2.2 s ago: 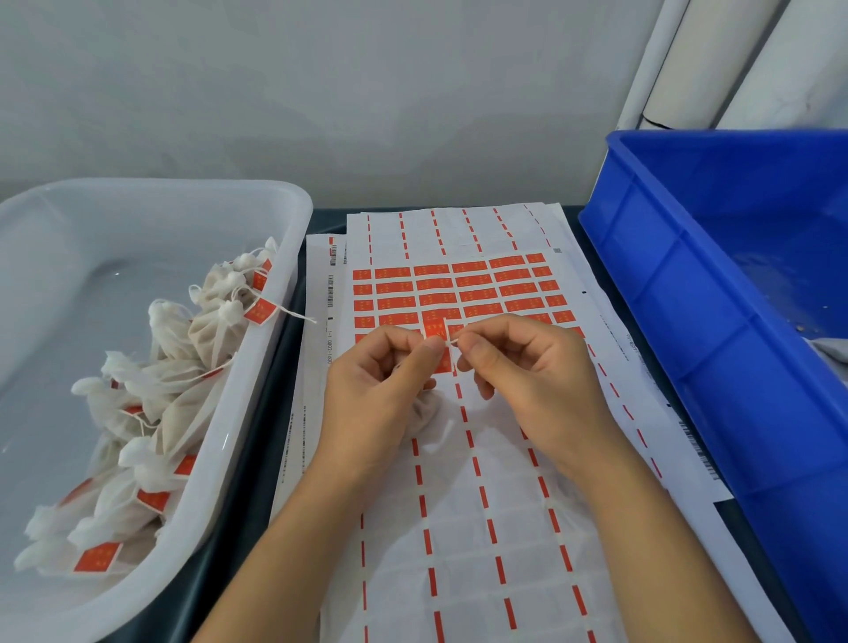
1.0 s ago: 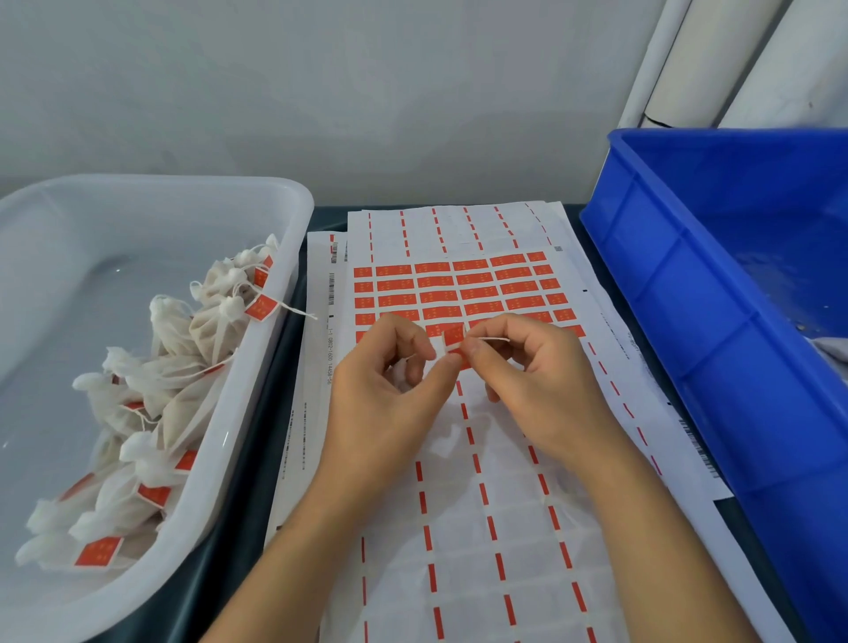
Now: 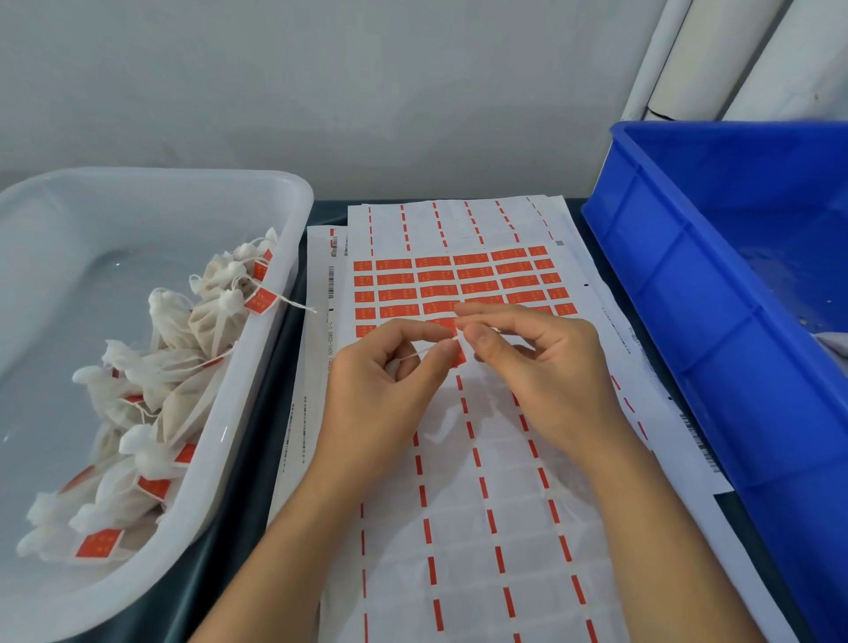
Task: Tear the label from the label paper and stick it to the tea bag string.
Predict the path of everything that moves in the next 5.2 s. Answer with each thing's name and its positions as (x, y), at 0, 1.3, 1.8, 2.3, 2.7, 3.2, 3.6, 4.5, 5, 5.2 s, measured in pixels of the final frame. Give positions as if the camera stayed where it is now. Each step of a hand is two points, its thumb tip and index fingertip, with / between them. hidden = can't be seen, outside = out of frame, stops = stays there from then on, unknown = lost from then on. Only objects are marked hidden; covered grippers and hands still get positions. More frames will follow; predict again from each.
white tea bag with string: (396, 370) (398, 370) (398, 372) (395, 369) (417, 402) (417, 400) (399, 370) (404, 376) stops
red label: (458, 354) (461, 352) (461, 353) (454, 350) (453, 349) (450, 351) (458, 358) (459, 365) (459, 372) (463, 362)
left hand: (452, 338)/(453, 334) (451, 336)/(458, 338) (451, 338)/(460, 343) (442, 337)/(453, 346) (435, 338)/(448, 351) (426, 339)/(439, 358) (437, 342)/(451, 361) (445, 355)/(455, 361) (446, 360)/(455, 367) (448, 353)/(455, 357)
right hand: (472, 324)/(460, 305) (474, 319)/(464, 317) (475, 319)/(464, 318) (455, 354)/(449, 321) (453, 357)/(438, 352) (462, 354)/(442, 370) (462, 343)/(451, 354) (460, 348)/(452, 358) (454, 355)/(449, 365) (463, 344)/(458, 355)

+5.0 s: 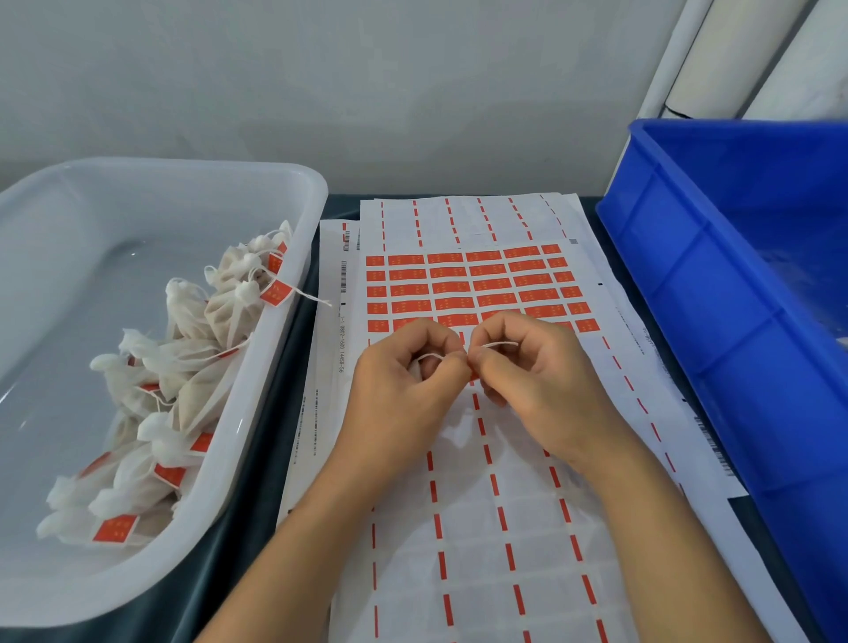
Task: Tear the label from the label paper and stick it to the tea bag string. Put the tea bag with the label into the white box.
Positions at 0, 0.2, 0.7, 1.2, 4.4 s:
white tea bag with string: (416, 370) (416, 369) (416, 369) (423, 372) (161, 319)
red label: (472, 367) (476, 357) (471, 361) (468, 360) (41, 301)
right hand: (467, 351)/(462, 360) (476, 340)/(471, 350) (471, 339)/(464, 347) (468, 349)/(465, 356) (247, 297)/(182, 273)

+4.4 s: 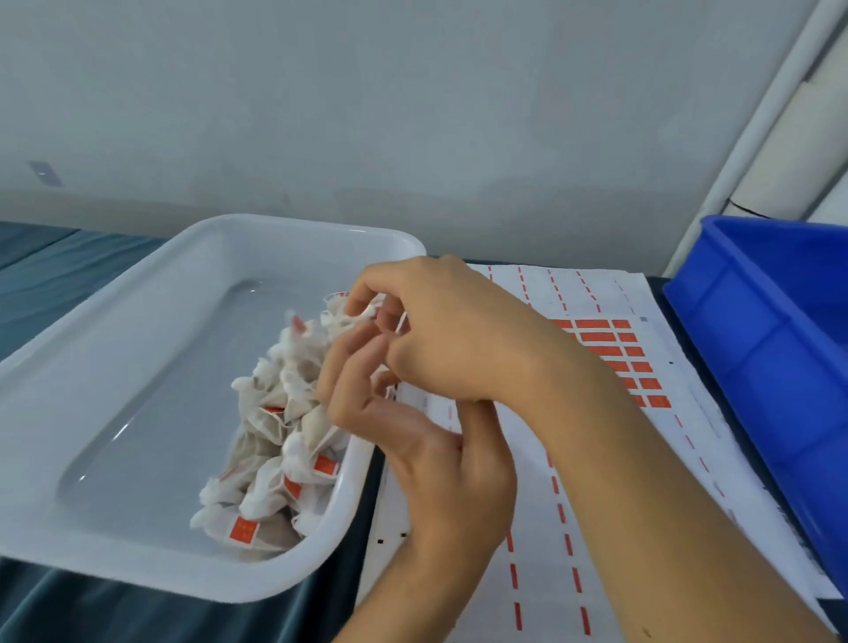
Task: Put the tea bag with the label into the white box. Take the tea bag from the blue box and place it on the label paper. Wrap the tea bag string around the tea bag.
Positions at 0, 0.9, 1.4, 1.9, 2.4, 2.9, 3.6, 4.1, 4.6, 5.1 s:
white tea bag with string: hidden hidden hidden outside (760, 431) (559, 412) (568, 425) (584, 419) (584, 445) (574, 443)
right hand: (391, 346)/(346, 322) outside outside outside (764, 358)/(735, 366) (588, 393)/(595, 408) (611, 363)/(619, 376) (672, 321)/(658, 341) (580, 395)/(562, 370) (613, 399)/(609, 383)

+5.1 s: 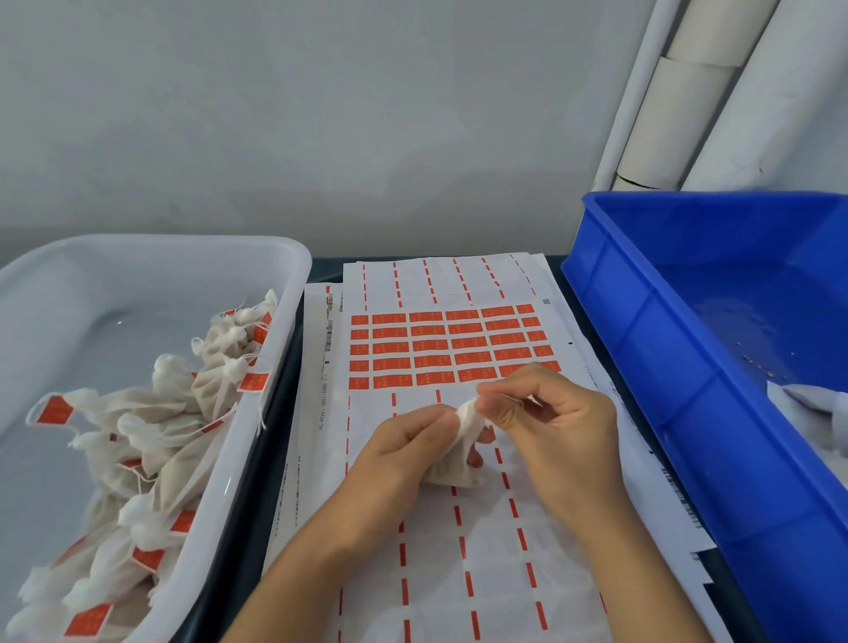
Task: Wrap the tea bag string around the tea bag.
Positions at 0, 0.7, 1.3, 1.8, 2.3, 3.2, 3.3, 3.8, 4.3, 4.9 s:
white tea bag with string: (457, 448) (455, 434) (444, 432) (436, 431) (454, 435) (426, 414) (424, 415) (442, 428) (436, 427) (440, 432)
left hand: (459, 417)/(487, 442) (455, 405)/(479, 432) (451, 399)/(474, 427) (460, 419)/(469, 426) (475, 427)/(478, 428) (443, 399)/(457, 405) (446, 399)/(460, 407) (458, 395)/(476, 428) (439, 396)/(470, 413) (451, 393)/(459, 385)
right hand: (486, 398)/(485, 381) (494, 382)/(488, 388) (455, 415)/(464, 403) (460, 414)/(461, 407) (480, 396)/(467, 392) (458, 404)/(454, 385) (454, 407)/(450, 390) (466, 404)/(469, 394) (453, 427)/(455, 392) (471, 404)/(468, 401)

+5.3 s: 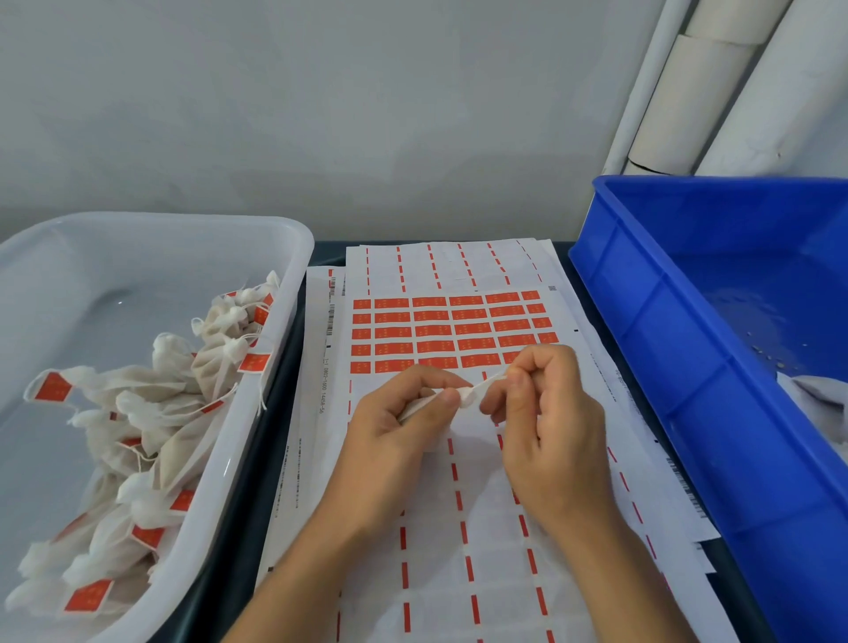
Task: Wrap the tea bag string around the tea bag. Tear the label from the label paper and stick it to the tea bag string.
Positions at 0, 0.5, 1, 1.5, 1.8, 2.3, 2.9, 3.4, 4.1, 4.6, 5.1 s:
white tea bag with string: (431, 408) (442, 417) (424, 416) (405, 412) (413, 412) (402, 410) (407, 407) (402, 410) (413, 409) stops
left hand: (454, 388)/(476, 390) (478, 395)/(491, 397) (468, 388)/(479, 393) (436, 387)/(449, 383) (452, 390)/(458, 387) (440, 384)/(444, 383) (445, 389)/(448, 386) (436, 379)/(437, 381) (445, 386)/(447, 388) stops
right hand: (505, 375)/(505, 373) (516, 365)/(513, 365) (513, 370)/(514, 368) (504, 367)/(499, 364) (512, 361)/(517, 354) (515, 361)/(520, 356) (527, 370)/(534, 358) (512, 378)/(557, 362) (510, 363)/(543, 361) (516, 357)/(541, 359) (521, 354)/(540, 359)

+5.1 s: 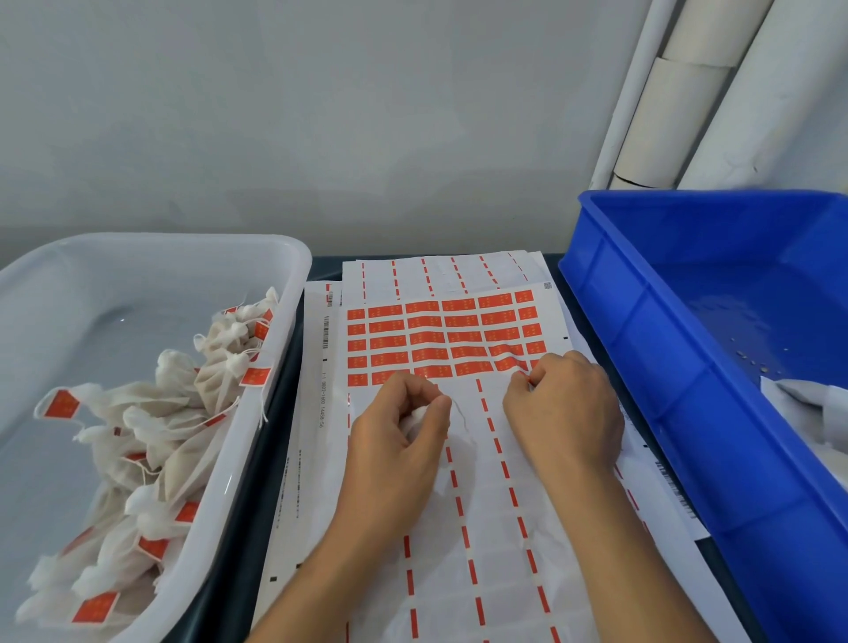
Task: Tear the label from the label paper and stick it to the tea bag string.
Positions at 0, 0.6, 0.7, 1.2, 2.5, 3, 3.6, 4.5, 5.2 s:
red label: (527, 377) hidden hidden hidden (586, 350) (561, 342) (475, 356) (520, 345) (471, 403)
left hand: (445, 399)/(446, 402) (446, 400)/(446, 401) (445, 400)/(445, 402) (444, 399)/(444, 401) (441, 397)/(441, 400) (434, 393)/(437, 396) (434, 388)/(445, 396) (450, 399)/(460, 412) (450, 400)/(467, 413)
right hand: (513, 364)/(532, 369) (511, 364)/(532, 367) (511, 364)/(531, 366) (521, 359)/(531, 372) (618, 338)/(607, 349) (578, 334)/(568, 339) (458, 389)/(460, 366) (520, 361)/(516, 351) (475, 395)/(462, 385)

